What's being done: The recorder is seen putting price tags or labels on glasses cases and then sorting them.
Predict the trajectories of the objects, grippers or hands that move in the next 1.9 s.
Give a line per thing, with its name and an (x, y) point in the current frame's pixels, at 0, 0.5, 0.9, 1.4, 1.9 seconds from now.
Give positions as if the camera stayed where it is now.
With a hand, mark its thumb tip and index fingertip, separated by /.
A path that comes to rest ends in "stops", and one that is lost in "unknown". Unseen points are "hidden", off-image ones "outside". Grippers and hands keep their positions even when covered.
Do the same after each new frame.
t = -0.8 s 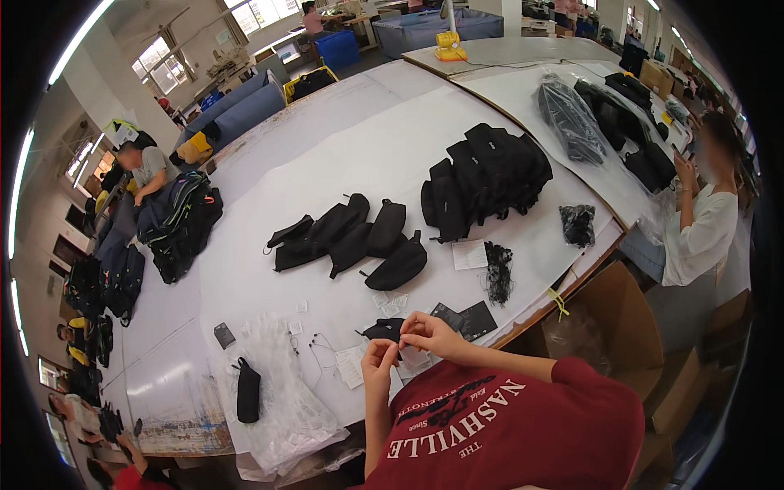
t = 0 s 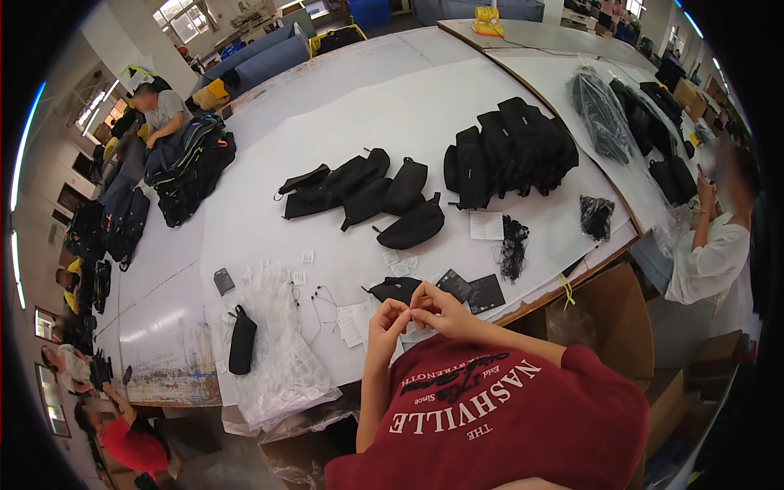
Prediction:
dark hang tag with string: (415, 330) (415, 331) (416, 331) (416, 336) (457, 324)
left hand: (408, 311)/(406, 312) (408, 316)/(407, 315) (405, 315)/(405, 317) (413, 322)/(411, 318) (452, 336)/(449, 332)

